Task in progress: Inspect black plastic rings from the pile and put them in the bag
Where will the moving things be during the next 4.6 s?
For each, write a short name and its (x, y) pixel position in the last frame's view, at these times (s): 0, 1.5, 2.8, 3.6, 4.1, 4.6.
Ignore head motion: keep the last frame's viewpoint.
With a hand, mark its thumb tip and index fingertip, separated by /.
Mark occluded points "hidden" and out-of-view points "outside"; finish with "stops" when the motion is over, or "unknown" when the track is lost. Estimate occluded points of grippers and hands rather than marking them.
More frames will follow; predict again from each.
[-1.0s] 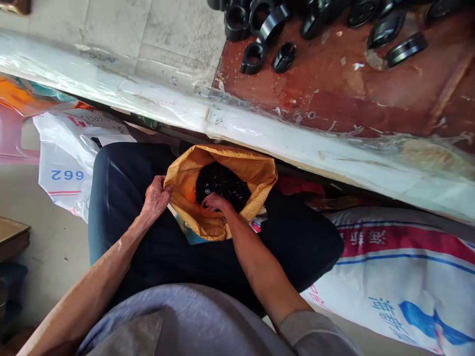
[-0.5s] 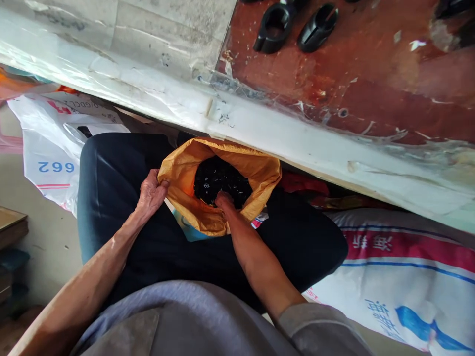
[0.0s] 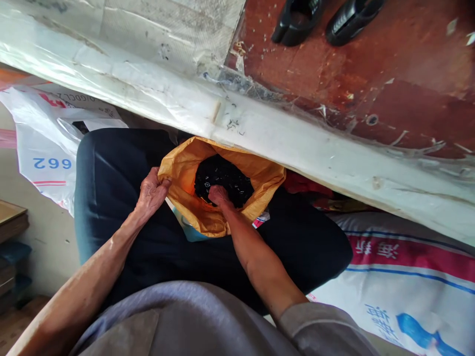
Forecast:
black plastic ring: hidden hidden (209, 186) (197, 189) (202, 189) hidden
left hand: (172, 180)/(168, 176) (169, 177)/(168, 174) (166, 176)/(166, 173) (183, 192)/(180, 184) (199, 195)/(200, 188) (179, 186)/(161, 171)

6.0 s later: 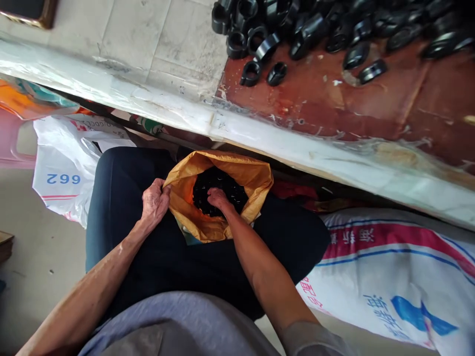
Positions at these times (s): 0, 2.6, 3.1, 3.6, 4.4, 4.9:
yellow woven bag: (219, 196) hidden hidden (212, 189) stops

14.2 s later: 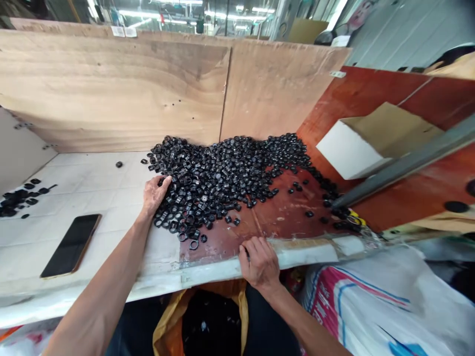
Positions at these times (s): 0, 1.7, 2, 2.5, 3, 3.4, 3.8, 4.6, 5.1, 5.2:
right hand: (244, 245)/(244, 252) (280, 198)/(292, 190) (256, 192)/(260, 180) (225, 202)/(236, 190) (221, 247)/(227, 217) (225, 233)/(228, 215) (216, 253)/(208, 251) (210, 244)/(206, 240) (213, 248)/(208, 242) (212, 248)/(209, 240)

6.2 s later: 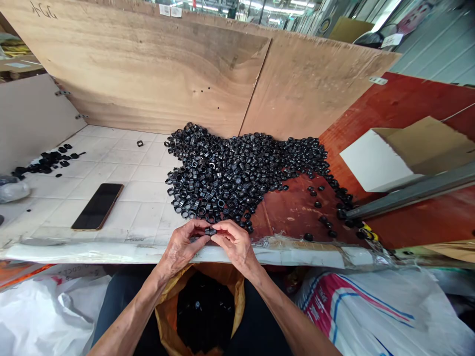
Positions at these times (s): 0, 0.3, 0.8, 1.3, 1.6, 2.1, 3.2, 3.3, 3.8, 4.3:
black plastic ring: (210, 231) (211, 232) (209, 230) (207, 229) (207, 231) (206, 234) (208, 260) (208, 262) (210, 263) (213, 268)
left hand: (208, 237)/(209, 227) (209, 236)/(212, 230) (207, 237)/(212, 231) (206, 234)/(208, 228) (206, 234)/(207, 229) (206, 241)/(209, 234) (207, 265)/(211, 259) (208, 267)/(212, 261) (210, 270)/(210, 261) (210, 274)/(211, 265)
right hand: (214, 237)/(212, 230) (213, 236)/(211, 229) (211, 232)/(207, 233) (210, 232)/(205, 227) (211, 232)/(208, 227) (212, 237)/(208, 233) (211, 253)/(213, 267) (211, 254)/(213, 270) (215, 263)/(214, 275) (217, 273)/(214, 266)

